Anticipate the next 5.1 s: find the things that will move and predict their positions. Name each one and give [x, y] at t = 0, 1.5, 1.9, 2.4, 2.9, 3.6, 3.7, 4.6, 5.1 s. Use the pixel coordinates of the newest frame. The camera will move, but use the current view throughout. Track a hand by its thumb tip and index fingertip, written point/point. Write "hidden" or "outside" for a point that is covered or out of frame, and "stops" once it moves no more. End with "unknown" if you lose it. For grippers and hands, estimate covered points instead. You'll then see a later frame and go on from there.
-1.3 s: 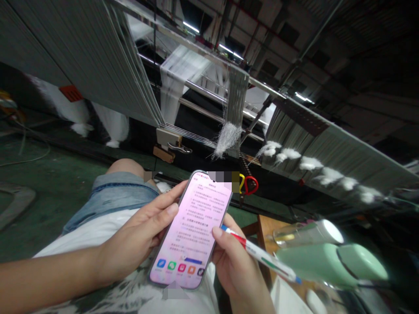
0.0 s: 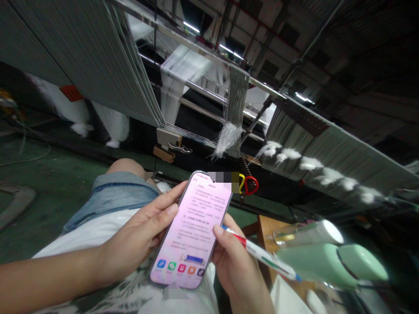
right hand: [214, 225]/[203, 209] [213, 225]/[203, 209] [213, 225]/[203, 209] [209, 231]/[203, 208] [208, 234]/[202, 207] [212, 228]/[204, 211] [213, 227]/[204, 213] [211, 237]/[204, 217] [212, 235]/[205, 216]

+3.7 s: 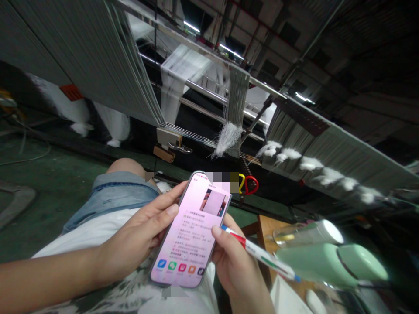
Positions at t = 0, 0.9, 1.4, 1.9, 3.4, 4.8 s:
right hand: [213, 226]/[204, 213] [211, 237]/[204, 217] [212, 235]/[205, 216] [213, 229]/[204, 218] [214, 227]/[205, 212] [209, 232]/[202, 210]

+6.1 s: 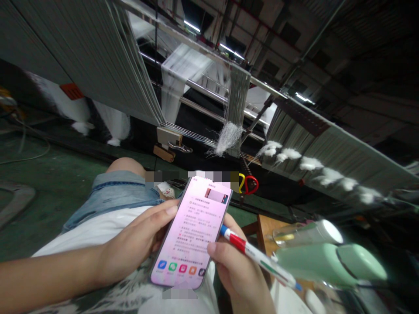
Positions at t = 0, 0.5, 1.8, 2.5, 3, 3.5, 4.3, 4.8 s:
white multicolor pen: [260, 258] [261, 259] [261, 251] [261, 252] [262, 251] [262, 252] [260, 256] [262, 249]
left hand: [182, 209]/[197, 204] [180, 209]/[195, 203] [180, 209]/[194, 204] [181, 209]/[196, 205] [180, 208]/[197, 205] [181, 209]/[197, 207] [182, 207]/[199, 206] [190, 201]/[214, 208]
right hand: [210, 248]/[205, 211] [211, 247]/[207, 210] [214, 229]/[204, 210] [214, 229]/[205, 211] [215, 228]/[206, 211] [216, 227]/[206, 211] [209, 237]/[203, 211] [216, 224]/[208, 206]

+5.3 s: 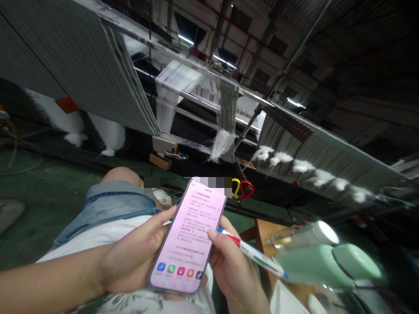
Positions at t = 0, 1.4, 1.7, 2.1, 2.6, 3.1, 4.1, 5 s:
smartphone with pink screen: [188, 235] [185, 225] stops
white multicolor pen: [253, 253] [239, 270] [240, 269] [241, 268] [249, 272] [258, 271] [262, 264] [260, 263]
left hand: [184, 208]/[215, 228] [174, 201]/[208, 216] [175, 204]/[208, 219] [176, 204]/[208, 220] [177, 203]/[209, 222] [176, 202]/[210, 220] stops
right hand: [209, 230]/[202, 214] [225, 247]/[222, 240] [224, 244]/[224, 234] [224, 246]/[226, 234] [232, 245]/[234, 238] [254, 277]/[246, 237] [264, 262]/[246, 222] [259, 256]/[244, 219]

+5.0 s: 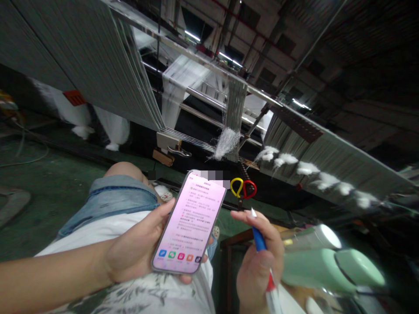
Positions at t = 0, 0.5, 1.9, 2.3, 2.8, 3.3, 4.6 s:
white multicolor pen: [266, 264] [257, 270] [235, 274] [235, 274] [234, 274] [232, 274] [252, 284]
right hand: [266, 258]/[250, 220] [256, 284]/[235, 241] [220, 284]/[210, 259] [219, 281]/[209, 260] [216, 280]/[208, 259] [213, 276]/[206, 258] [239, 239]/[234, 218]

